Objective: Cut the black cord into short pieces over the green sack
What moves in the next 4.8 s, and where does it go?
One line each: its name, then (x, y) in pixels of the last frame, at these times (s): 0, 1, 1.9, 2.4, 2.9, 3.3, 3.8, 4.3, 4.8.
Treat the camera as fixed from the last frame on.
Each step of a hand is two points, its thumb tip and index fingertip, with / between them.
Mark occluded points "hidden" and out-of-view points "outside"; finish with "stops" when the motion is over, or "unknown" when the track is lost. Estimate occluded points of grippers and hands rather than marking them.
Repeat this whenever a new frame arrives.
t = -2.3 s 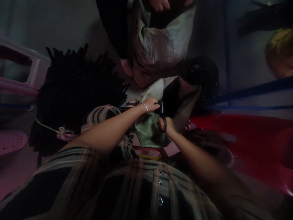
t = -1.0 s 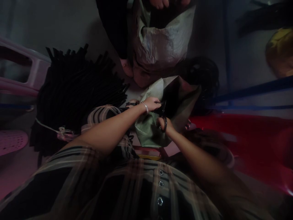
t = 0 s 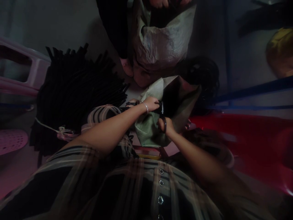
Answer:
black-handled scissors: (163, 114) (174, 106) (165, 112) (165, 112) (165, 113) (165, 113) stops
black cord: (159, 104) (159, 102) (163, 99) (161, 102) (160, 102) stops
left hand: (158, 106)/(159, 106) (160, 106)/(158, 104) (161, 100)/(160, 101) (161, 104)/(162, 105) (161, 104)/(161, 106) (160, 106)/(159, 107) (161, 106)/(160, 106) (160, 105)/(158, 107) (158, 107)/(158, 108)
right hand: (159, 121)/(158, 124) (175, 104)/(175, 107) (159, 116)/(158, 120) (159, 117)/(157, 122) (160, 119)/(159, 123) (161, 117)/(160, 121) (157, 120)/(156, 123) (159, 119)/(158, 125) (159, 119)/(158, 124)

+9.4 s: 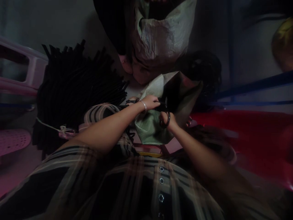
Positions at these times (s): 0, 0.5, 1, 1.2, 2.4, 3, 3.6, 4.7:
black-handled scissors: (166, 109) (162, 111) (162, 111) (162, 111) (160, 111) (161, 111) (161, 111) (163, 109)
right hand: (162, 114)/(159, 118) (157, 116)/(156, 120) (158, 117)/(157, 122) (159, 118)/(157, 122) (156, 118)/(155, 121) (158, 118)/(157, 122) (158, 117)/(157, 122) (158, 114)/(158, 120)

